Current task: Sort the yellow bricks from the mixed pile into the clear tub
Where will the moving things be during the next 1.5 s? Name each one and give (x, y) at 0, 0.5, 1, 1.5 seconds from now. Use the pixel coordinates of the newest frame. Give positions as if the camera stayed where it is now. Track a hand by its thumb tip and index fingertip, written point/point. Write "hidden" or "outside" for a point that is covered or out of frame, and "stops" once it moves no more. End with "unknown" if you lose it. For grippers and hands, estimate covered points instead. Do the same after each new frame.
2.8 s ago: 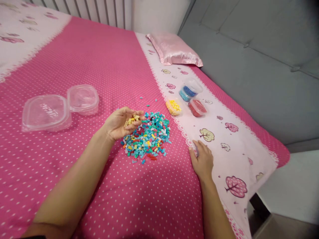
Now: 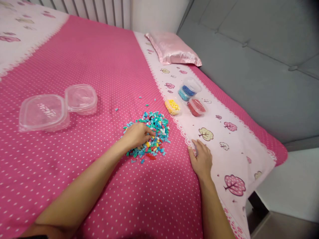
small yellow brick: (153, 137) (151, 136) (149, 119) (143, 115)
left hand: (149, 137)/(154, 136) (150, 136)/(152, 136) (151, 122)/(148, 121) (142, 116)/(143, 115)

